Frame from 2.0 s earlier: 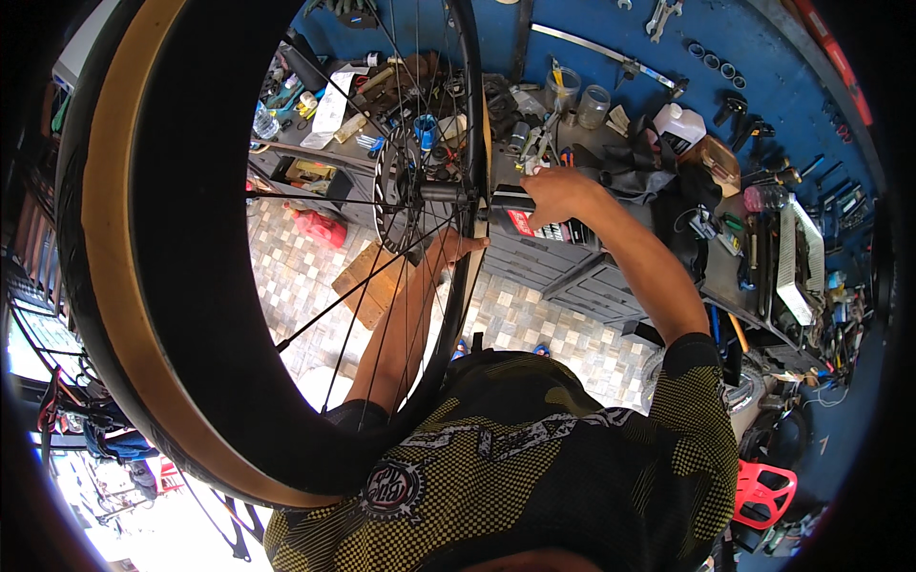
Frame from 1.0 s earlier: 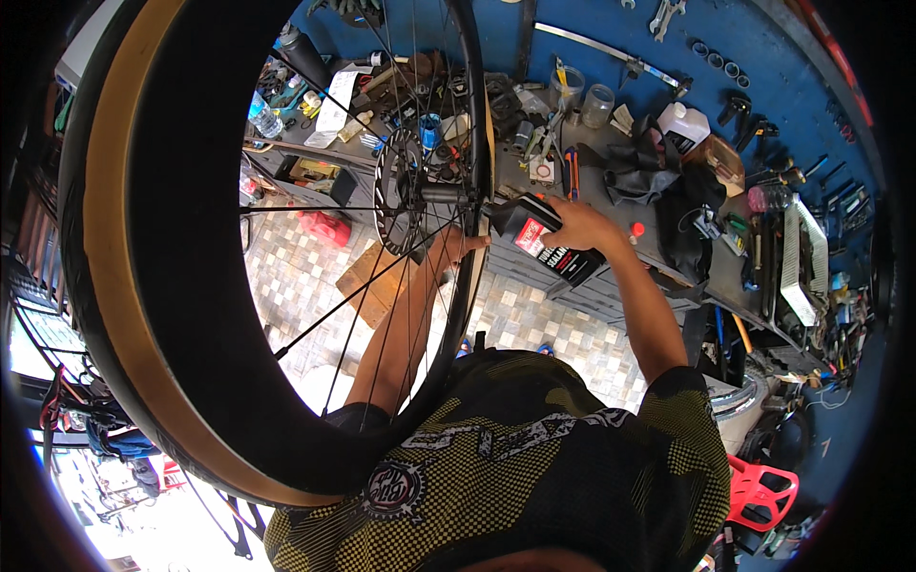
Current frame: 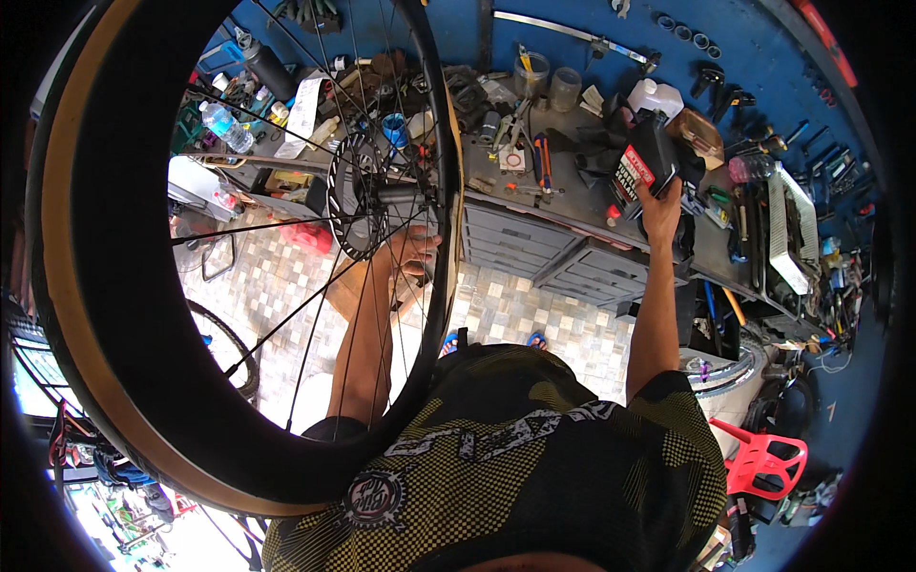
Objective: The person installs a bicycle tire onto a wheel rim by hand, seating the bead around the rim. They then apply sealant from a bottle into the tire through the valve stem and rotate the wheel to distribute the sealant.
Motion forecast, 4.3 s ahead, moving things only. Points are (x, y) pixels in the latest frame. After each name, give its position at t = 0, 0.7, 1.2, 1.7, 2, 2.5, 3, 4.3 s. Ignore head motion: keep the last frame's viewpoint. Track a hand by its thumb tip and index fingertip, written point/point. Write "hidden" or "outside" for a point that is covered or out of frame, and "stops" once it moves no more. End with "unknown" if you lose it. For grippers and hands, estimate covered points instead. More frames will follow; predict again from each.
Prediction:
black bicycle wheel with tan-wall tire: (375, 194) (360, 199) (345, 190) (343, 167) (378, 204) (525, 375) (615, 464) (808, 432)
black sealant bottle with red label: (644, 163) (616, 175) (611, 182) stops
left hand: (433, 238)/(424, 231) (152, 195)/(261, 85) (86, 179)/(156, 83) unknown
right hand: (638, 181)/(657, 176) (611, 196)/(646, 184) (459, 285)/(460, 273) (469, 271)/(467, 260) (498, 285)/(495, 276) (575, 362)/(564, 353) (650, 406)/(632, 400) (721, 457)/(721, 448)

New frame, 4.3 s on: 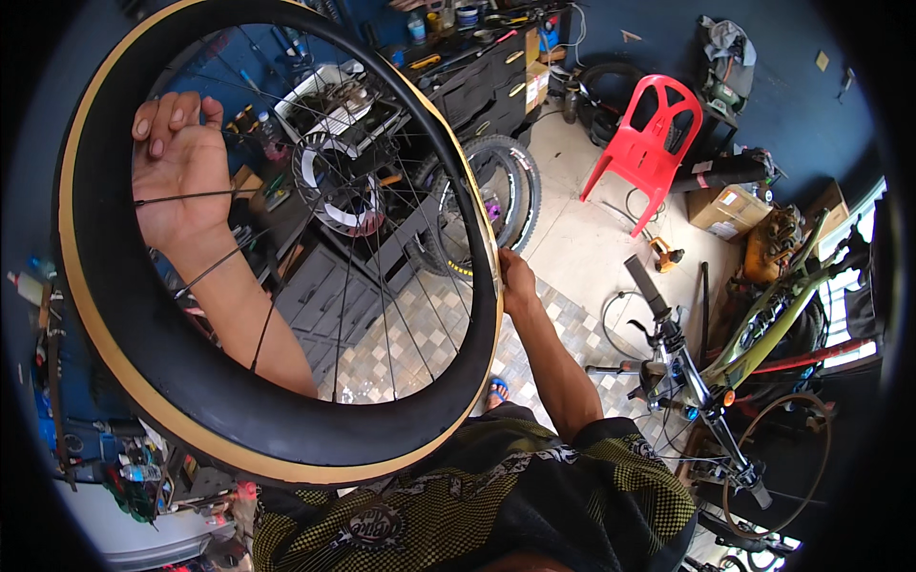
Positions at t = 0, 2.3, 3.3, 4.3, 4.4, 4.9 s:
black bicycle wheel with tan-wall tire: (348, 177) hidden (533, 82) (534, 83) (534, 77) (531, 73)
right hand: (503, 249)/(489, 248) (590, 205)/(582, 202) (584, 193)/(576, 207) (585, 191)/(578, 201) (586, 184)/(581, 193) (584, 175)/(580, 183)

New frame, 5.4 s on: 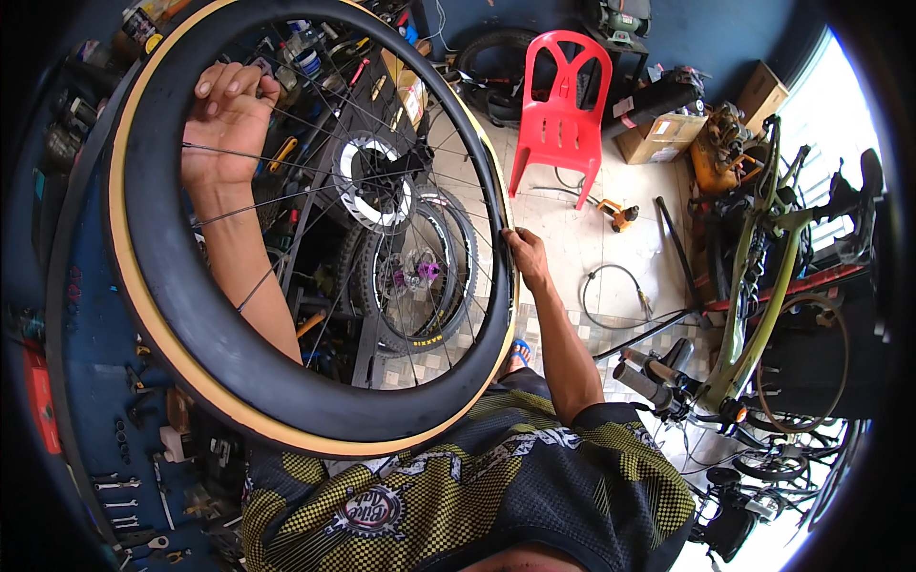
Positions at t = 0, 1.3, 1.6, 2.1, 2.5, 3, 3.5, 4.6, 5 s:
black bicycle wheel with tan-wall tire: (381, 176) (349, 319) (370, 377) (337, 512) outside outside outside outside outside
left hand: (179, 86)/(197, 98) (100, 300)/(118, 313) (143, 406)/(157, 413) (212, 539)/(226, 544) outside outside outside outside outside
right hand: (505, 231)/(503, 234) (557, 312)/(555, 328) (561, 364)/(571, 341) (552, 377)/(555, 380) (513, 396)/(512, 391) (396, 402)/(389, 372) (263, 318)/(261, 277) (232, 295)/(248, 283) (231, 298)/(232, 289)

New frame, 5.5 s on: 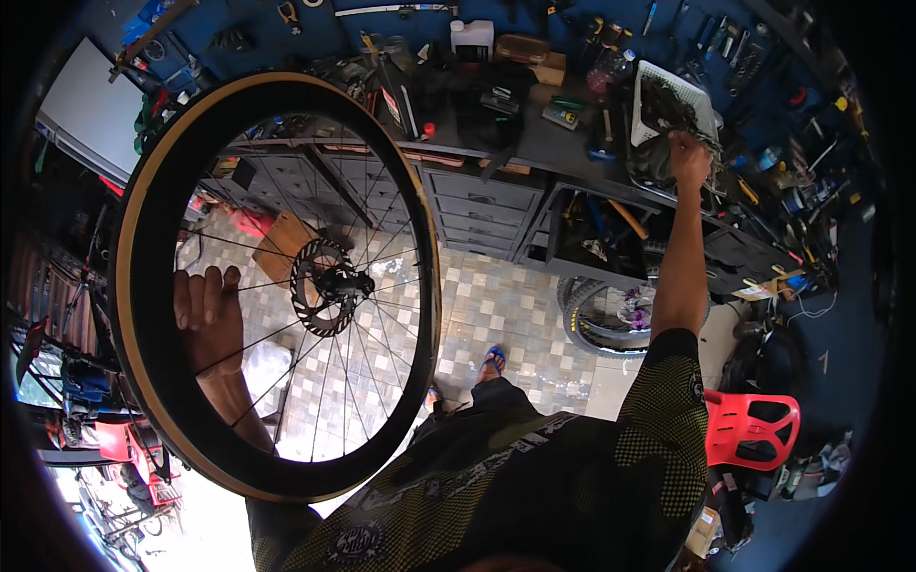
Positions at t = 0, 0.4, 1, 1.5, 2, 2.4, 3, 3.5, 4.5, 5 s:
black bicycle wheel with tan-wall tire: (334, 285) (298, 306) (240, 327) (210, 315) (185, 303) (179, 311) (190, 299) (187, 312) (176, 280) (206, 277)
red bottle cap: (428, 129) (428, 129) (428, 129) (428, 129) (428, 129) (428, 129) (428, 129) (428, 129) (428, 129) (397, 96)
dark rag: (657, 157) (665, 154) (441, 278) (468, 302) stops
left hand: (174, 302)/(182, 320) (164, 315)/(177, 333) (131, 367)/(139, 379) (128, 362)/(138, 371) (126, 355)/(131, 363) (122, 354)/(125, 365) (124, 347)/(131, 354) (150, 372)/(122, 353) (110, 311)/(111, 301) (117, 338)/(120, 344)
right hand: (673, 131)/(679, 131) (652, 107)/(651, 110) (457, 299)/(451, 281) (443, 264)/(446, 251) (376, 201)/(381, 191) (396, 223)/(404, 216) (439, 236)/(450, 232) (431, 226)/(440, 224) (395, 102)/(428, 60) (449, 140)/(450, 133)

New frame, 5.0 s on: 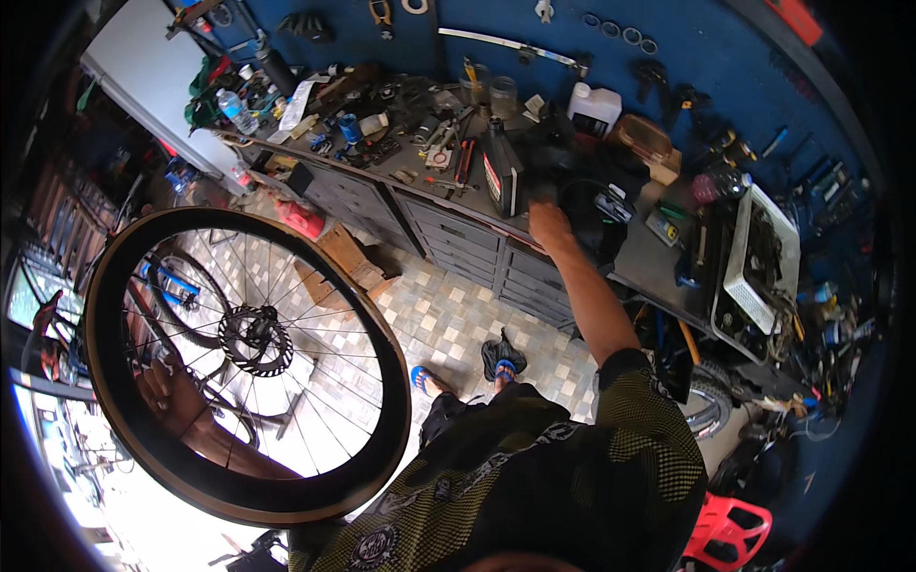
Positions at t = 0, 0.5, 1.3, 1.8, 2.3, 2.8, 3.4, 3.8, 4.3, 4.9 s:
black bicycle wheel with tan-wall tire: (256, 337) (286, 354) (270, 355) (283, 346) (306, 334) (328, 332) (367, 375) (389, 373) (395, 372) (404, 353)
black sealant bottle with red label: (501, 172) (501, 172) (501, 172) (494, 161) (645, 187) (705, 283) (713, 297) stops
red bottle cap: (499, 169) (465, 122) (483, 118) (484, 118) (692, 139) (735, 250) (746, 275) stops
left hand: (151, 389)/(153, 393) (178, 421)/(188, 438) (163, 417)/(181, 434) (173, 389)/(186, 409) (186, 310)/(194, 327) (197, 285)/(206, 294) (195, 333)/(209, 333) (211, 338)/(221, 331) (224, 346)/(224, 328) (235, 335)/(225, 303)
right hand: (533, 220)/(534, 211) (473, 126)/(464, 121) (480, 122)/(489, 108) (471, 159)/(501, 124) (654, 190)/(679, 162) (713, 286)/(723, 245) (713, 366)/(751, 338) (660, 450)/(682, 424) (657, 461)/(674, 441) (624, 533)/(637, 526)

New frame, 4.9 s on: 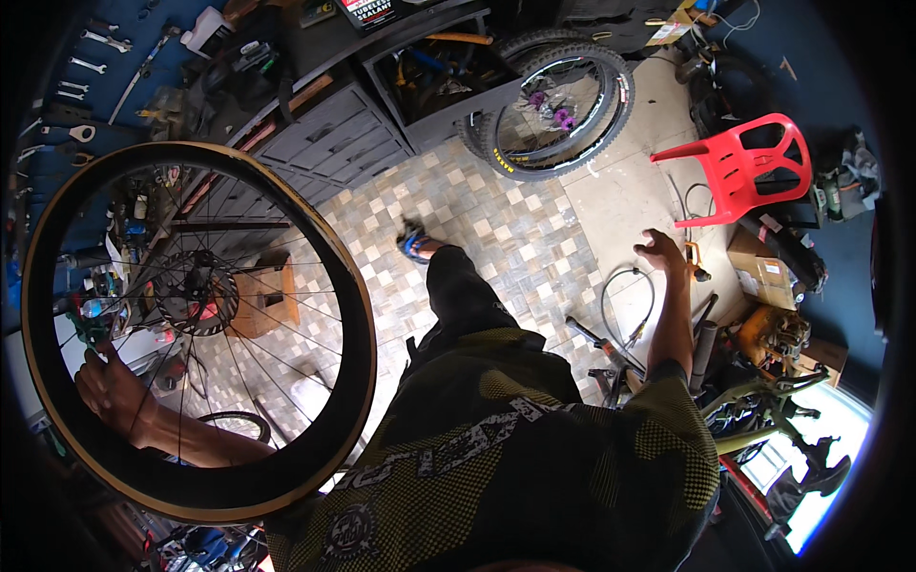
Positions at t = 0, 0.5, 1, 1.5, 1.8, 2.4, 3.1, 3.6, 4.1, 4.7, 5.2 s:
black bicycle wheel with tan-wall tire: (197, 289) (189, 261) (165, 274) (201, 278) (311, 197) outside (717, 25) (737, 51) (744, 47) (801, 78) (780, 44)
left hand: (96, 361)/(94, 357) (89, 338)/(81, 334) (108, 392)/(51, 331) unknown
right hand: (632, 248)/(644, 231) (619, 250)/(631, 232) (440, 198)/(450, 168) (418, 220)/(402, 220) (531, 206)/(504, 202) (671, 131)/(647, 130) (680, 155)/(669, 156) (682, 171)/(670, 176) (692, 152)/(676, 159) (774, 118)/(772, 106) (766, 59)/(752, 61)

